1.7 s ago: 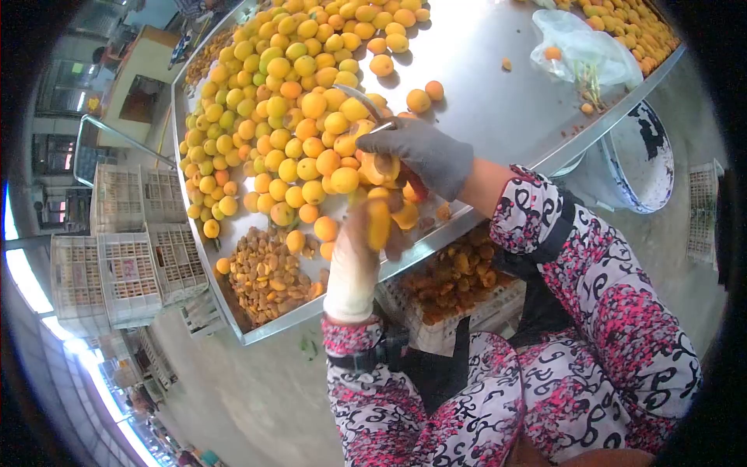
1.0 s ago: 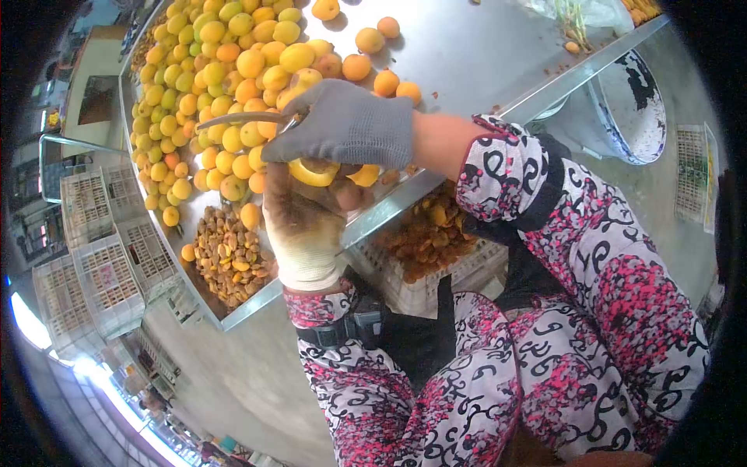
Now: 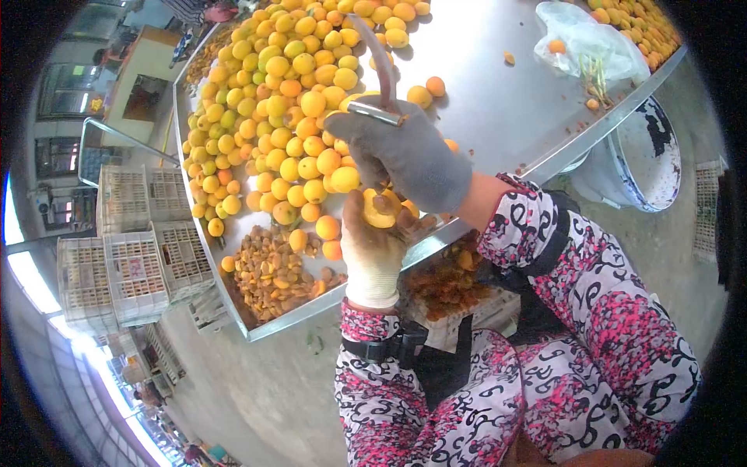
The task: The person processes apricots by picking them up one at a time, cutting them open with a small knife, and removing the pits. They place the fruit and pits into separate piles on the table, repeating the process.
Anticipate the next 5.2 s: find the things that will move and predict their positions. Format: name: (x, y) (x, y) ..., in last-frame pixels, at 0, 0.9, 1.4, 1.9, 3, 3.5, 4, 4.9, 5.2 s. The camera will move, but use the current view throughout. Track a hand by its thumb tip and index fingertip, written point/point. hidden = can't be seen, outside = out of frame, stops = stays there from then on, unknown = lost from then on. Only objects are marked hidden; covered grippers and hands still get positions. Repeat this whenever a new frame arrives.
curved knife with red handle: (389, 103) (412, 84) (409, 84) (384, 102) (369, 140) (358, 177) (354, 159) (357, 175) (359, 203)
large yellow apricot: (379, 209) (374, 215) (377, 214) (370, 225) (400, 245) hidden hidden hidden hidden
red-blushed apricot: (328, 228) (328, 228) (328, 228) (328, 228) (328, 228) (323, 230) (327, 200) (316, 221) (299, 224)
left hand: (347, 193)/(374, 180) (342, 203)/(375, 190) (342, 199)/(377, 189) (341, 207)/(376, 200) (404, 241)/(406, 216) (336, 231)/(310, 214) (322, 220)/(311, 187) (332, 235)/(299, 196) (318, 238)/(281, 200)
right hand: (330, 121)/(346, 147) (381, 75)/(404, 117) (379, 75)/(403, 117) (341, 132)/(355, 149) (361, 161)/(371, 143) (349, 196)/(357, 174) (339, 191)/(348, 195) (345, 199)/(353, 187) (358, 227)/(359, 210)

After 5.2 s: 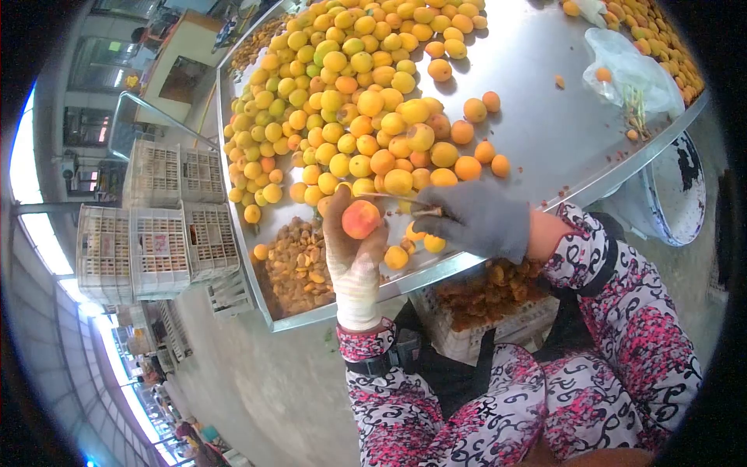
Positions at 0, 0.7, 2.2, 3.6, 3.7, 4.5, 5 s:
curved knife with red handle: (423, 207) (422, 215) (418, 223) (420, 238) (422, 240) (431, 182) (424, 165)
red-blushed apricot: (361, 219) (354, 220) (355, 220) (371, 210) (372, 207) (373, 203) (411, 189)
left hand: (380, 236)/(343, 193) (362, 244)/(335, 194) (343, 235)/(354, 192) (347, 208)/(366, 186) (355, 208)/(371, 185) (366, 209)/(359, 182) (418, 209)/(400, 169)
right hand: (421, 230)/(420, 213) (418, 236)/(415, 215) (410, 241)/(413, 226) (401, 252)/(396, 247) (403, 245)/(404, 257) (408, 215)/(425, 199) (412, 193)/(426, 168)

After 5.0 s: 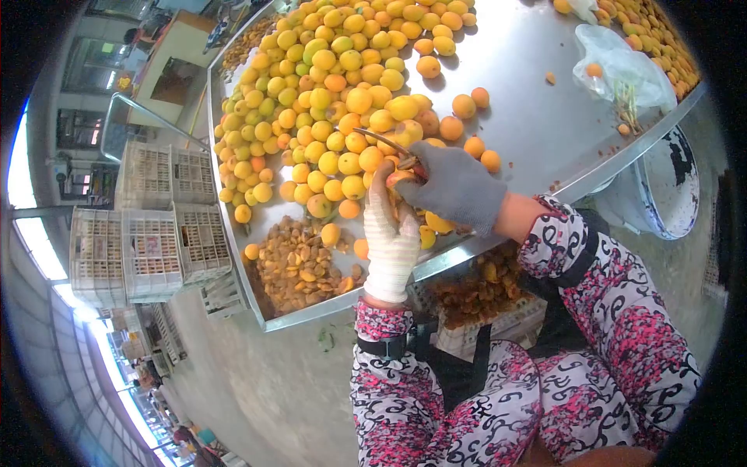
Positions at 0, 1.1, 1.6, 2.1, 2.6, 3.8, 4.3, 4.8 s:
curved knife with red handle: (412, 160) (419, 160) (417, 170) (418, 162) (419, 178) (421, 156) (414, 202) (411, 209)
orange apricot: (349, 209) (349, 209) (383, 200) (391, 192) (364, 206) (376, 213) (363, 201) (368, 194)
left hand: (407, 205)/(389, 165) (360, 223)/(338, 205) (392, 213)/(364, 186) (395, 214)/(377, 174) (372, 227)/(349, 184) (377, 220)/(374, 196) (365, 214)/(358, 186) (385, 206)/(374, 184)
right hand: (401, 188)/(415, 163) (408, 180)/(424, 193) (403, 185)/(414, 202) (399, 186)/(407, 197) (410, 195)/(414, 190) (412, 174)/(424, 167) (403, 217)/(414, 207) (392, 220)/(404, 211)

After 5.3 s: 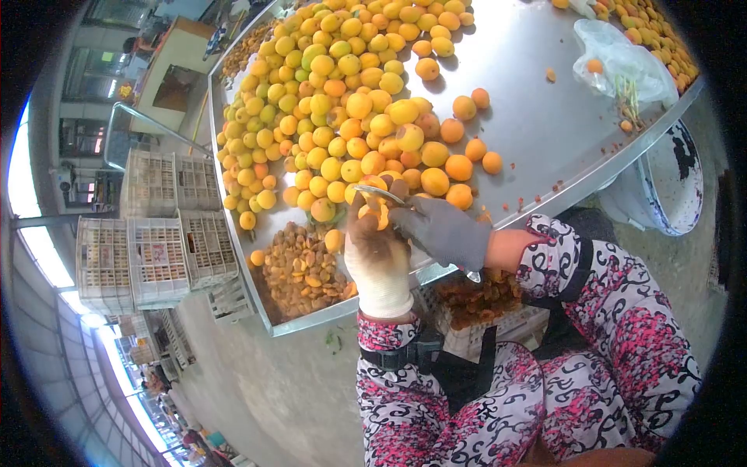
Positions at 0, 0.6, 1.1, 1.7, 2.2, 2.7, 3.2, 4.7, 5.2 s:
curved knife with red handle: (414, 214) (412, 175) (404, 173) (414, 189) (429, 245) (418, 191) (424, 167) (406, 201) (411, 177)
orange apricot: (373, 211) (367, 195) (394, 198) (407, 219) (440, 286) hidden hidden hidden hidden
small red-blushed apricot: hidden hidden hidden (360, 259) (365, 258) (374, 232) (405, 207) (394, 230) (359, 218)
left hand: (362, 216)/(368, 185) (369, 212)/(356, 182) (398, 232)/(383, 183) (410, 237)/(399, 200) (377, 275)/(370, 249) (390, 242)/(370, 213) (411, 224)/(390, 186) (394, 234)/(397, 211) (365, 226)/(359, 198)
right hand: (401, 235)/(388, 218) (400, 205)/(396, 193) (394, 203)/(409, 185) (408, 219)/(412, 191) (431, 272)/(447, 259) (406, 222)/(420, 219) (407, 187)/(414, 199) (396, 217)/(411, 213) (405, 192)/(417, 182)

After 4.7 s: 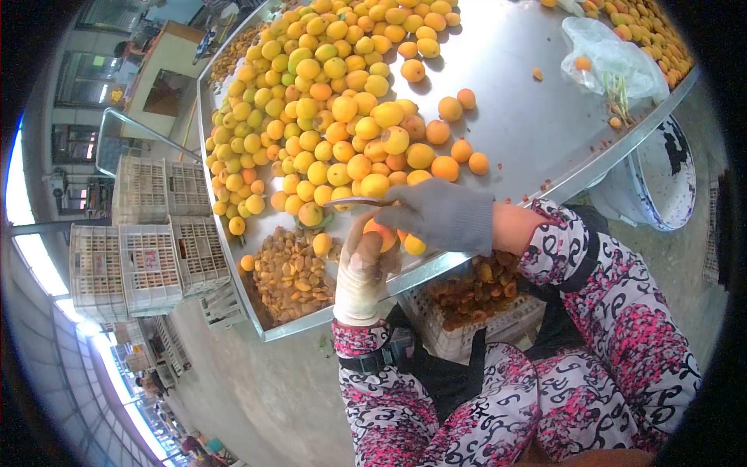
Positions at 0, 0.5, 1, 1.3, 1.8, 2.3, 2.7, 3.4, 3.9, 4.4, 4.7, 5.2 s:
curved knife with red handle: (391, 204) (396, 179) (396, 215) (395, 225) (396, 221) (393, 174) (390, 174) (391, 179) (427, 243) (405, 198) (404, 186) (400, 184)
small red-blushed apricot: (379, 233) (343, 222) (346, 223) (352, 215) (359, 215) (369, 205) (373, 210) (375, 188) (448, 293) hidden hidden hidden
small yellow apricot: (375, 258) (375, 258) (375, 258) (375, 258) (375, 258) (375, 258) (375, 258) (375, 258) (375, 258) (369, 239) (380, 220) (356, 233)
left hand: (379, 237)/(383, 214) (349, 230)/(343, 202) (340, 233)/(346, 199) (367, 226)/(356, 198) (344, 213)/(356, 190) (382, 237)/(369, 207) (382, 236)/(367, 208) (354, 229)/(347, 207) (412, 309)/(415, 273) (384, 256)/(364, 224) (388, 241)/(361, 203) (362, 246)/(349, 210)
right hand: (380, 220)/(397, 215) (389, 194)/(402, 185) (384, 234)/(395, 222) (379, 240)/(392, 228) (382, 236)/(380, 226) (380, 203)/(393, 189) (380, 202)/(391, 188) (386, 196)/(391, 171) (436, 276)/(440, 259) (396, 225)/(407, 224) (386, 213)/(396, 219) (386, 212)/(398, 208)

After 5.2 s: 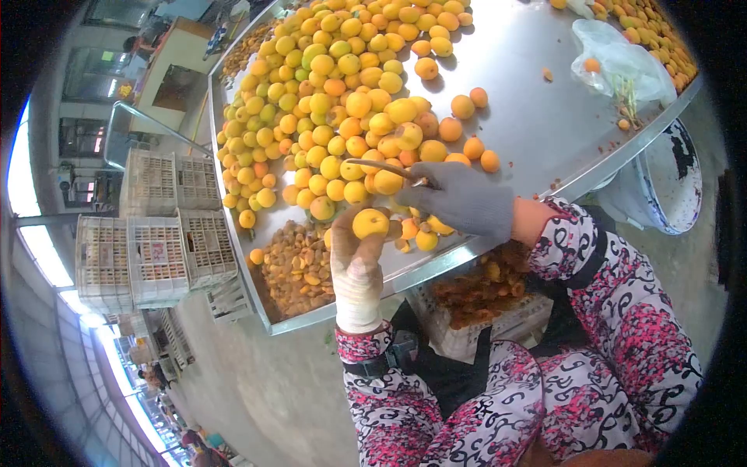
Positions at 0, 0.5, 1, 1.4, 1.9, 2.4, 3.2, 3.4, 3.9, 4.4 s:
curved knife with red handle: (414, 177) (402, 194) (406, 201) (408, 172) (401, 219) (398, 232) (409, 212) (419, 173) (414, 196) (422, 131)
small yellow apricot: (370, 225) (383, 232) (390, 231) (369, 228) (353, 220) (362, 219) (365, 216) (368, 221) (381, 234) (397, 236)
left hand: (376, 238)/(363, 202) (381, 247)/(381, 209) (382, 238)/(387, 209) (382, 235)/(365, 207) (346, 234)/(347, 197) (339, 213)/(367, 192) (356, 232)/(356, 196) (361, 238)/(366, 196) (366, 227)/(381, 206) (384, 218)/(397, 199)
right hand: (400, 205)/(412, 202) (398, 211)/(400, 210) (392, 216)/(402, 215) (403, 199)/(418, 186) (389, 237)/(405, 227) (387, 244)/(402, 233) (400, 234)/(390, 215) (399, 208)/(408, 208) (402, 236)/(415, 213) (394, 161)/(415, 190)

